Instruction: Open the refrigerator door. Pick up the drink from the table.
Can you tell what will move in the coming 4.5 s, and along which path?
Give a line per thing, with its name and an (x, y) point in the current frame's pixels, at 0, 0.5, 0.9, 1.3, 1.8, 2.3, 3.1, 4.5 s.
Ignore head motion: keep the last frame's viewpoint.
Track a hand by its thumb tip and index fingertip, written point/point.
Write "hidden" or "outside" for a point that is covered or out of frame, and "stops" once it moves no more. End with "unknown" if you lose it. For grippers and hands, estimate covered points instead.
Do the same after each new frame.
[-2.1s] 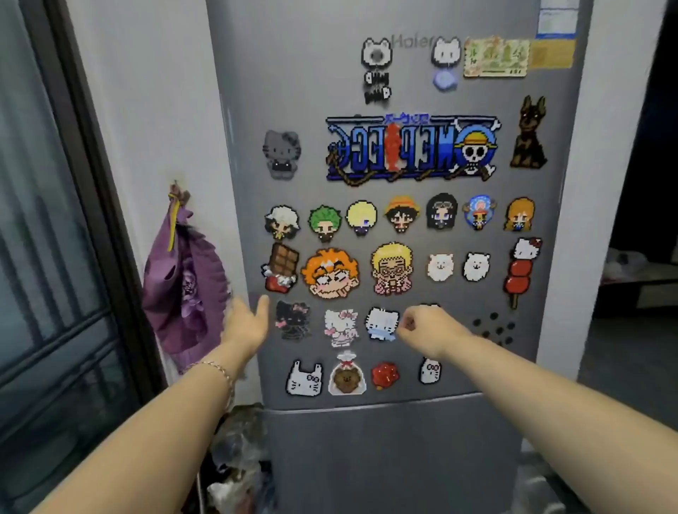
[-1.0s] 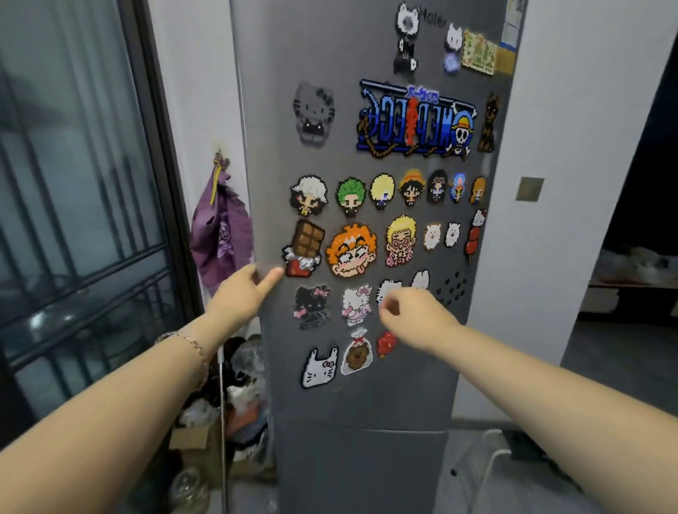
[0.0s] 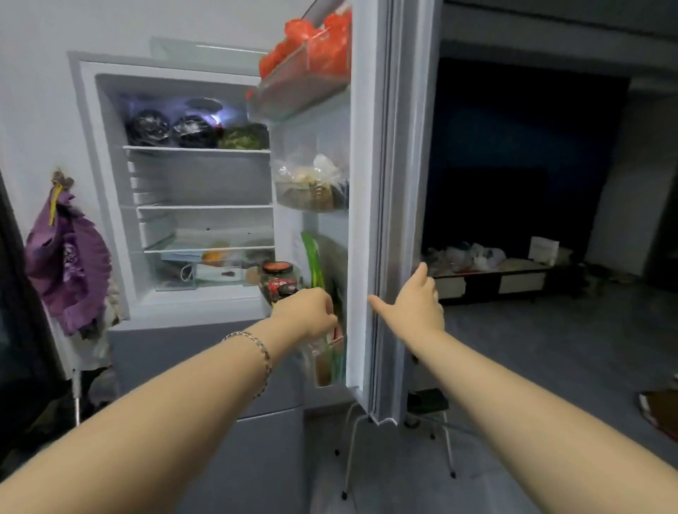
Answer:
grey refrigerator door with magnets: (347, 212) (390, 198) (363, 215) stops
left hand: (328, 316)/(327, 324) (370, 294)/(370, 300) (266, 331)/(265, 342) outside unknown
right hand: (369, 291)/(425, 257) (442, 273)/(480, 248) (349, 288)/(340, 283) outside unknown

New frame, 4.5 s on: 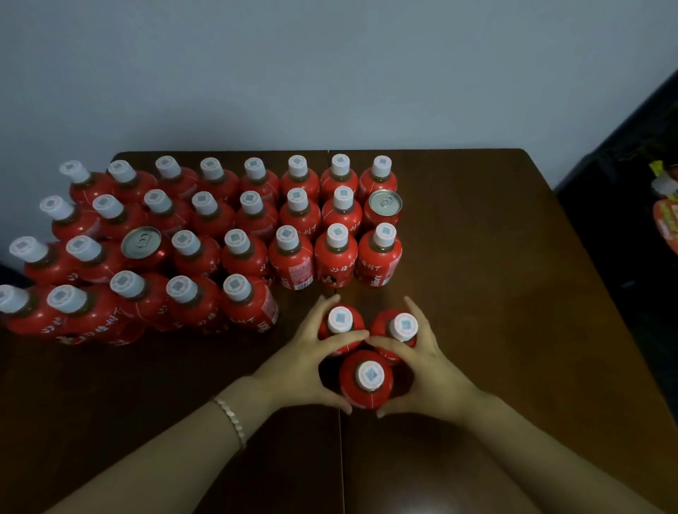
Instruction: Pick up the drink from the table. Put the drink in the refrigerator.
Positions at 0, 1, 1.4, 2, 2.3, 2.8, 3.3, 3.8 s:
bunch of three red juice bottles: (368, 350) (368, 345) (371, 332) hidden hidden hidden hidden hidden
left hand: (351, 411)/(373, 337) (367, 419)/(371, 343) (383, 371)/(374, 320) unknown
right hand: (378, 414)/(363, 343) (359, 414)/(366, 333) (353, 384)/(365, 320) unknown

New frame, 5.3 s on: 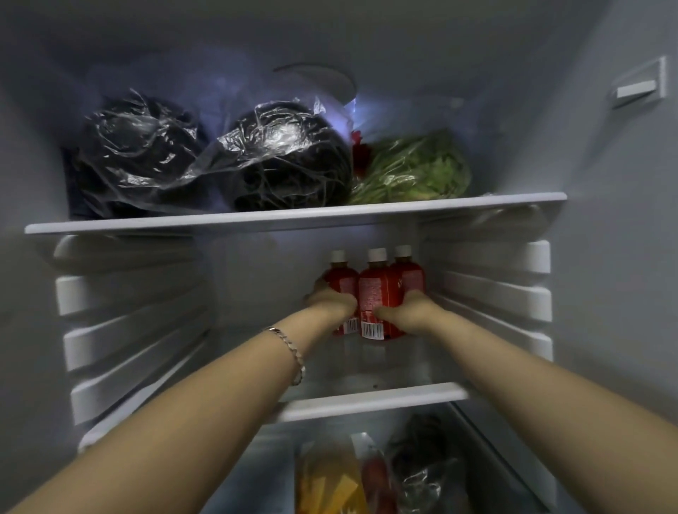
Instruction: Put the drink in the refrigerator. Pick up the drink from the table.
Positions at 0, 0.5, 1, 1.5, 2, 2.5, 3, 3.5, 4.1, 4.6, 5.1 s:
bunch of three red juice bottles: (375, 297) (377, 292) (394, 294) stops
left hand: (351, 295)/(336, 287) (343, 315)/(345, 317) outside unknown
right hand: (371, 311)/(390, 303) (391, 316)/(414, 296) outside unknown

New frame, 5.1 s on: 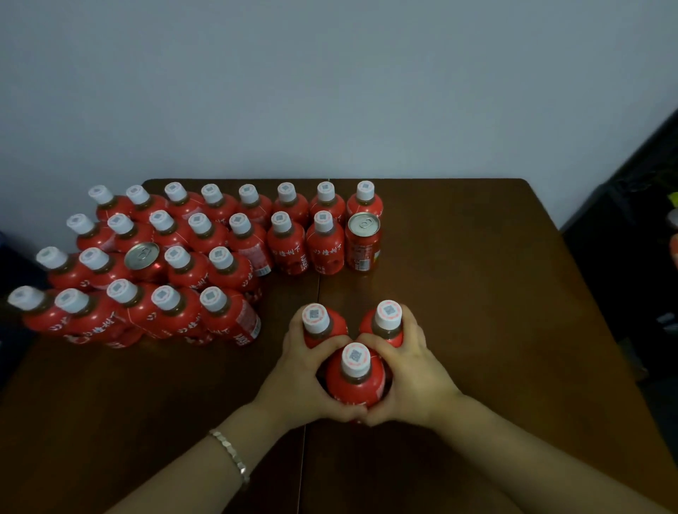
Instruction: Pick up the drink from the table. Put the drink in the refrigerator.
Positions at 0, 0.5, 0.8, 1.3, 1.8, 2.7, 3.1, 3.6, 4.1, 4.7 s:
bunch of three red juice bottles: (354, 350) outside hidden hidden hidden hidden hidden hidden hidden hidden
left hand: (365, 420)/(360, 349) outside/(592, 494) unknown
right hand: (358, 420)/(352, 336) outside/(542, 415) unknown

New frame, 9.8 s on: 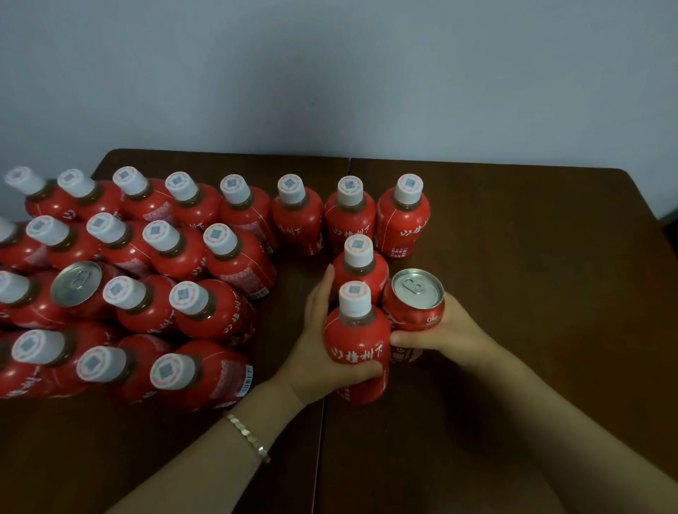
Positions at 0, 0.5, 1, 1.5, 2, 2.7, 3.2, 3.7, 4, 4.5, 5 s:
pair of red juice bottles: (358, 321) (396, 361) hidden hidden hidden hidden hidden hidden hidden hidden hidden
red cola can: (413, 313) (476, 356) hidden hidden hidden hidden hidden hidden hidden hidden hidden
left hand: (386, 368)/(338, 267) (440, 442)/(383, 284) unknown
right hand: (390, 349)/(385, 294) (455, 404)/(443, 314) unknown

